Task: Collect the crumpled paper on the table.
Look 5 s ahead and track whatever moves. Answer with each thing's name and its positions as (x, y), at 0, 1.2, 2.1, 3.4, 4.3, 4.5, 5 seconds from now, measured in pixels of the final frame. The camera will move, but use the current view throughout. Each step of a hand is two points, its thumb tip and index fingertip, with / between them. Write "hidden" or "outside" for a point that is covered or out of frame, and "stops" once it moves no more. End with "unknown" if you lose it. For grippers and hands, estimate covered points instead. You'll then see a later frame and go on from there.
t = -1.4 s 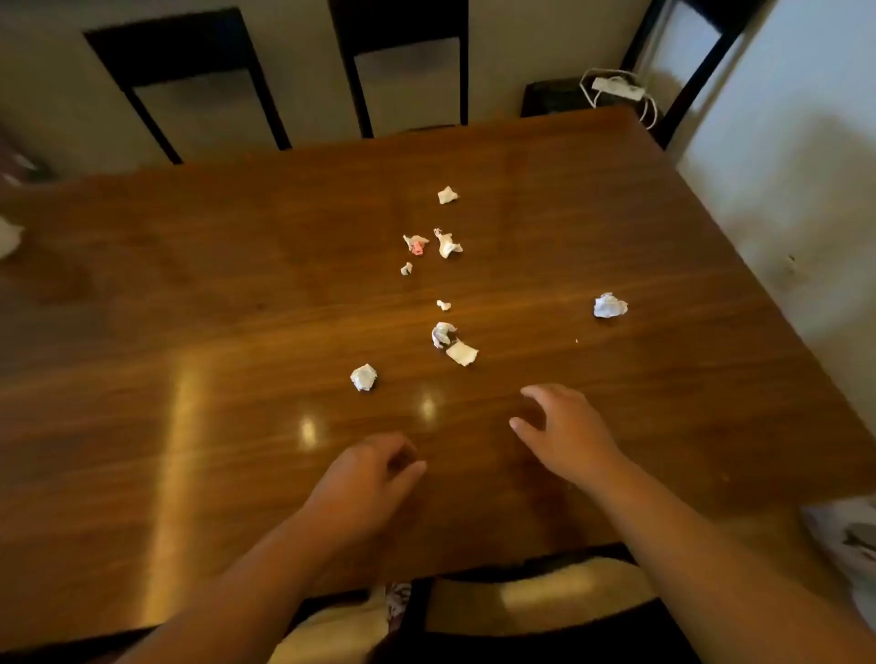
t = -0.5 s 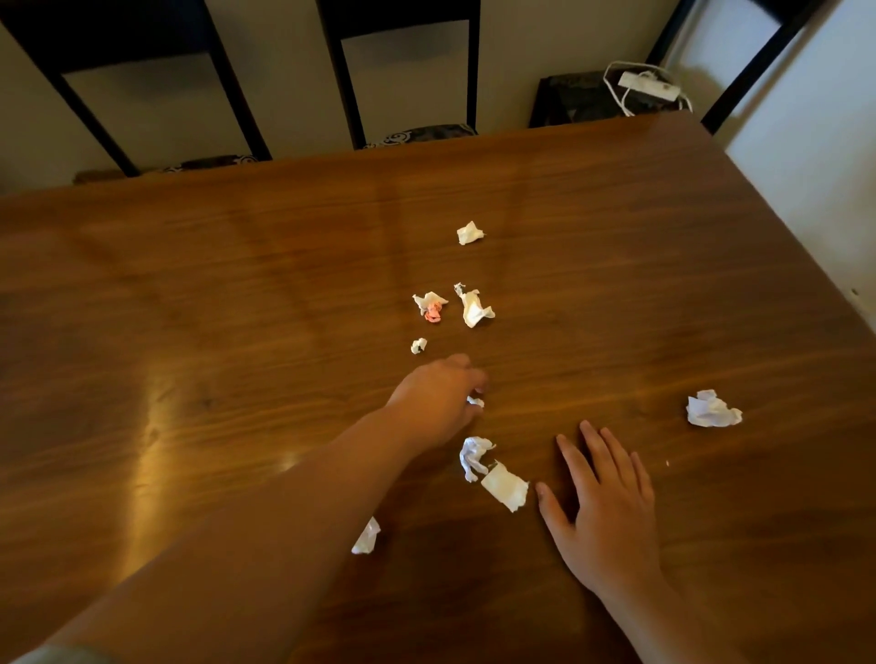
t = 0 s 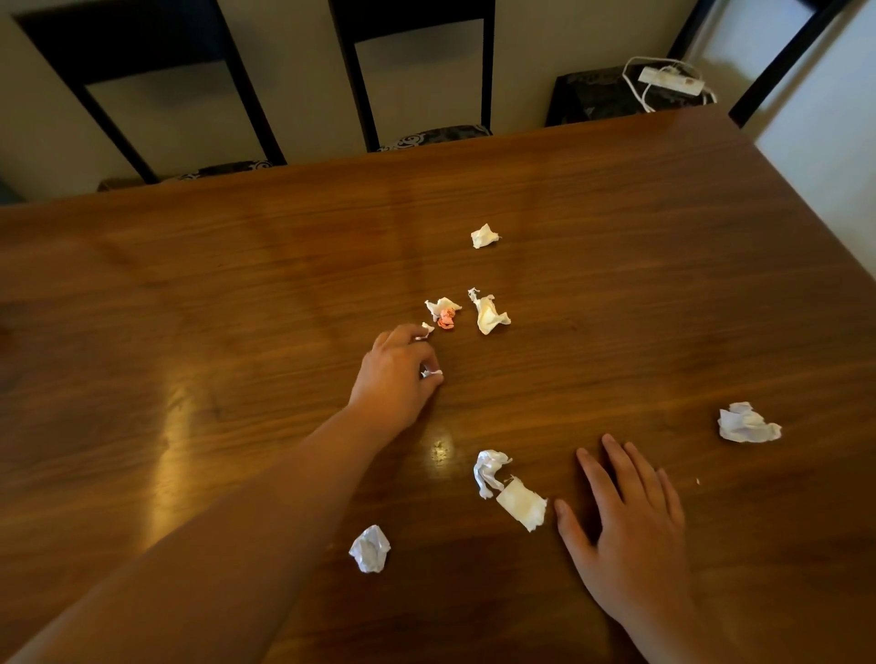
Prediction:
small white crumpled paper scraps: (431, 372) (412, 316) (403, 330) (256, 546) (199, 613) outside hidden
long cream crumpled paper: (487, 312) (487, 312) (487, 312) (487, 312) (517, 390) (549, 529) outside
flat cream paper scrap: (521, 504) (521, 504) (521, 504) (477, 362) hidden hidden hidden
left hand: (441, 374)/(438, 369) (419, 316)/(422, 308) (399, 325)/(393, 323) (264, 493)/(272, 505) (210, 552)/(224, 566) (198, 654)/outside unknown
right hand: (558, 501)/(579, 457) (559, 505)/(579, 457) (560, 501)/(581, 453) (478, 372)/(484, 370) (512, 381)/(493, 392) (537, 491)/(531, 543) outside

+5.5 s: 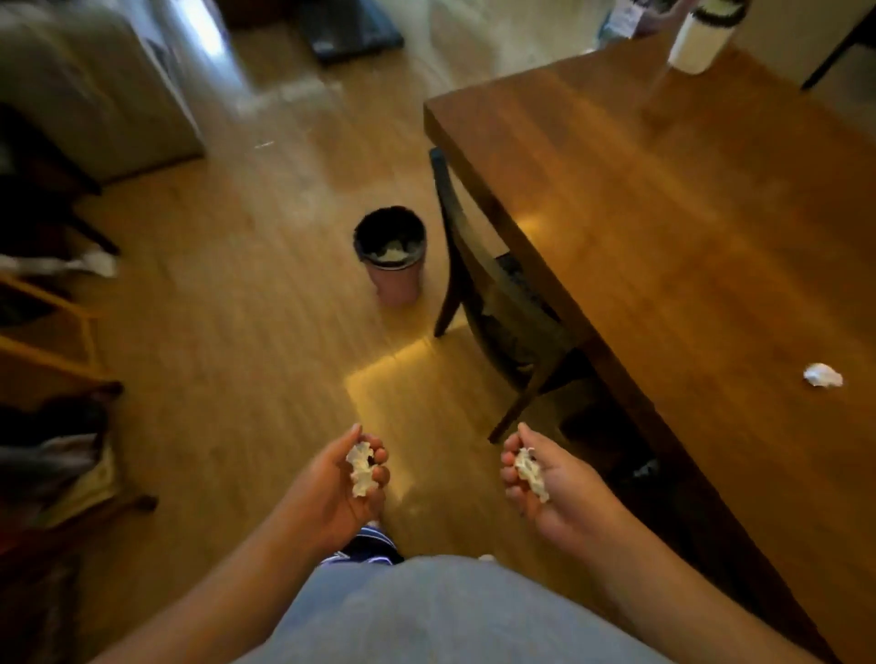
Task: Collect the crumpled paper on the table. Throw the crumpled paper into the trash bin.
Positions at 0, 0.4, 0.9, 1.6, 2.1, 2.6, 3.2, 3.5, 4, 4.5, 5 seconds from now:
small white crumpled paper scraps: (361, 468) (99, 458) (51, 274) (64, 144) (107, 32) outside outside outside outside outside outside
long cream crumpled paper: (531, 474) (247, 333) (257, 259) (194, 87) (232, 40) (320, 24) outside outside outside outside outside
left hand: (366, 426)/(377, 443) (102, 423)/(108, 430) (54, 250)/(62, 254) (61, 134)/(68, 127) (113, 25)/(115, 21) outside outside outside outside outside outside
right hand: (515, 426)/(505, 446) (230, 307)/(220, 322) (242, 242)/(234, 253) (182, 77)/(176, 82) (226, 31)/(218, 32) (323, 18)/(312, 12) outside outside outside outside outside

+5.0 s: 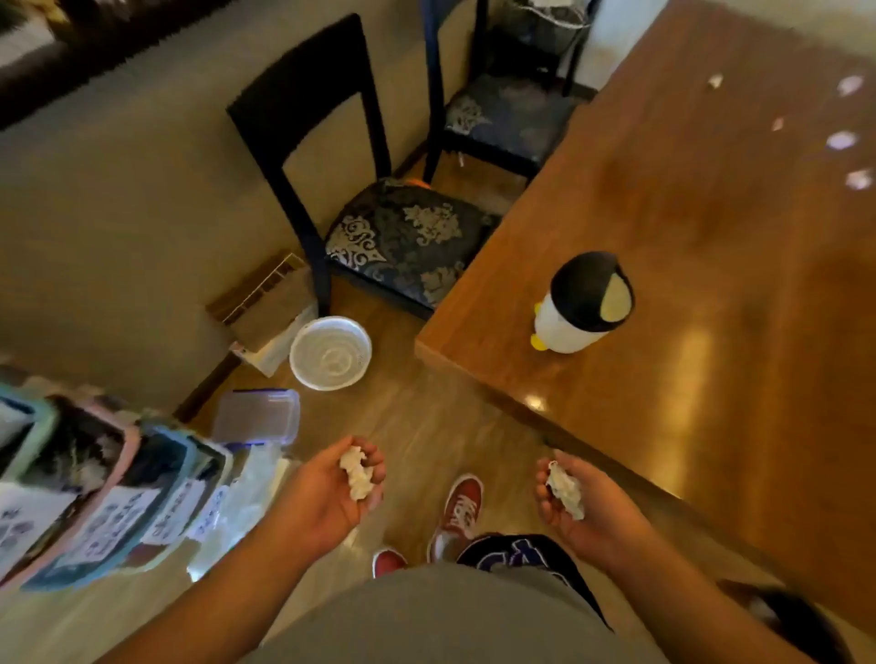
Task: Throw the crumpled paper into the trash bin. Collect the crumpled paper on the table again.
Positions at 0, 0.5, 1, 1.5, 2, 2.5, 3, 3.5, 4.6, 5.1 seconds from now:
small white crumpled paper scraps: (357, 472) (486, 319) (500, 264) (657, 217) hidden hidden hidden hidden hidden hidden
long cream crumpled paper: (565, 490) (685, 377) hidden hidden hidden hidden hidden hidden hidden hidden
left hand: (356, 436)/(371, 448) (491, 292)/(506, 305) (510, 242)/(522, 254) (688, 196)/(682, 220) (682, 267)/(668, 272) (504, 411)/(490, 410) (488, 487)/(475, 487) outside outside outside
right hand: (546, 454)/(535, 465) (693, 353)/(678, 350) (661, 259)/(646, 256) (642, 404)/(635, 408) (635, 425)/(631, 427) (562, 487)/(555, 488) outside outside outside outside

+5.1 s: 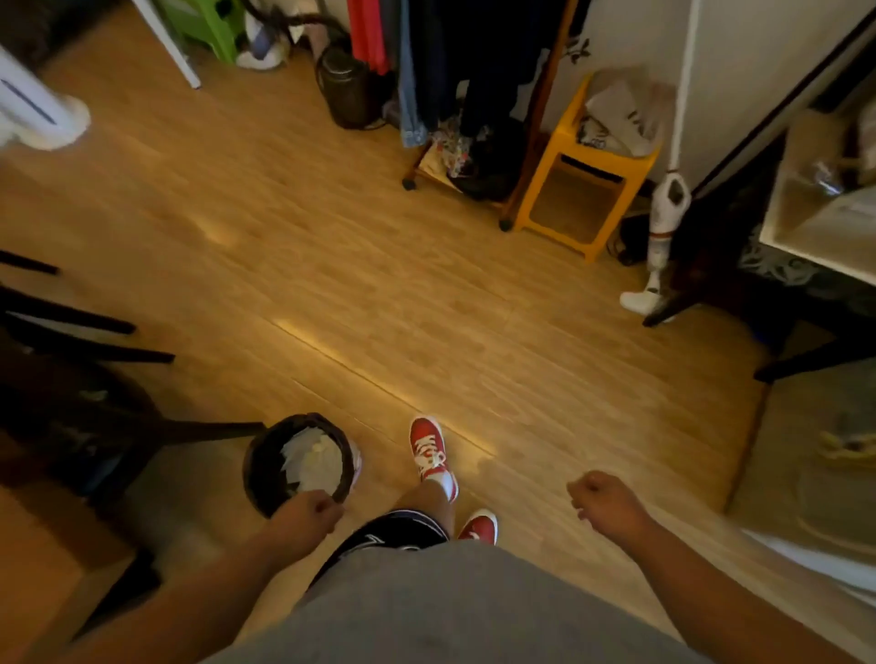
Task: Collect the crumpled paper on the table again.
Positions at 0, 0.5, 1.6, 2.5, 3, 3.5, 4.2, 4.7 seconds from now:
left hand: (326, 513)/(317, 532) (308, 377)/(307, 392) (235, 252)/(238, 255) (34, 105)/(46, 113) outside outside outside outside
right hand: (568, 488)/(573, 505) (506, 302)/(512, 311) (279, 105)/(286, 107) (159, 29)/(167, 26) outside outside outside outside

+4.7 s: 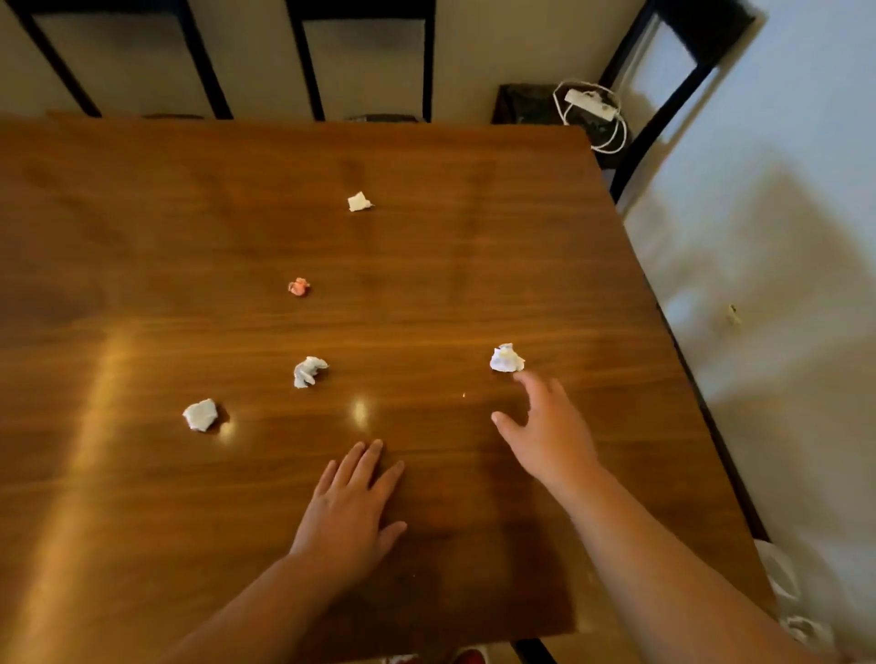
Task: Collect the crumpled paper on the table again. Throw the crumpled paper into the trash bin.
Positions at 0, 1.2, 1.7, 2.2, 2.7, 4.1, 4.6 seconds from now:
white crumpled paper ball: (506, 359) (415, 304) (417, 306) (416, 306) (417, 306) outside outside
small cream crumpled paper: (359, 203) (359, 203) (360, 202) (314, 250) (302, 296) outside outside
pink crumpled paper: (298, 286) (298, 286) (298, 286) (298, 286) hidden outside hidden
left hand: (408, 514)/(402, 449) (337, 262)/(331, 247) (362, 213)/(359, 186) (318, 248)/(313, 244) (307, 295)/(306, 288) outside unknown
right hand: (492, 410)/(513, 370) (398, 308)/(410, 286) (400, 310)/(413, 290) (399, 311)/(410, 290) (398, 310)/(411, 287) outside outside

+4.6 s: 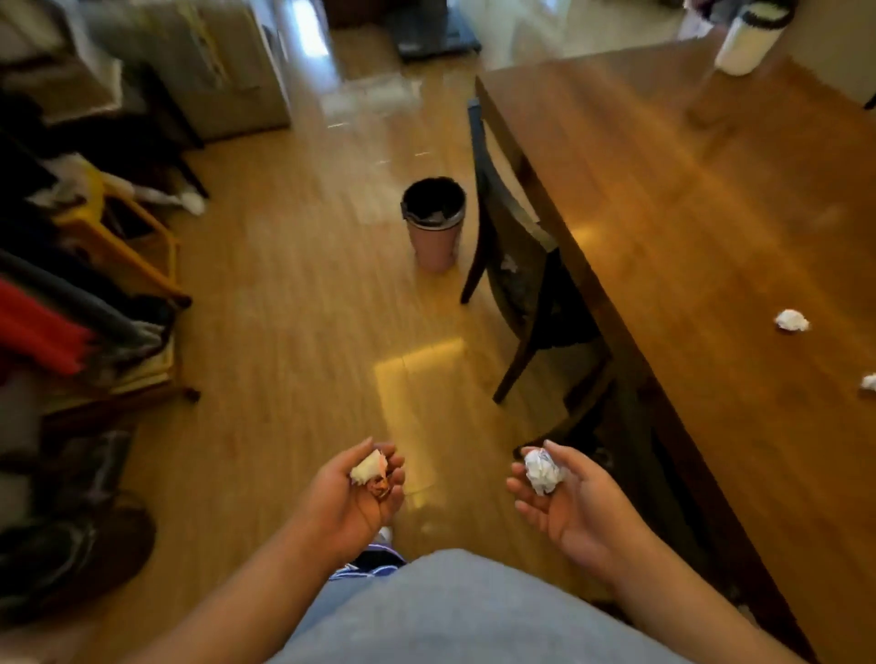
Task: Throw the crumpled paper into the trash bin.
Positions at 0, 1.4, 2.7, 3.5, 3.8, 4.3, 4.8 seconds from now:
white crumpled paper ball: (543, 470) (318, 137) (332, 15) outside outside outside outside
small cream crumpled paper: (367, 467) (168, 120) outside outside outside outside outside
pink crumpled paper: (379, 486) (189, 157) outside outside outside outside outside
left hand: (381, 444)/(397, 453) (183, 144)/(193, 138) outside outside outside outside outside
right hand: (541, 445)/(514, 452) (311, 125)/(308, 140) (332, 12)/(326, 16) outside outside outside outside

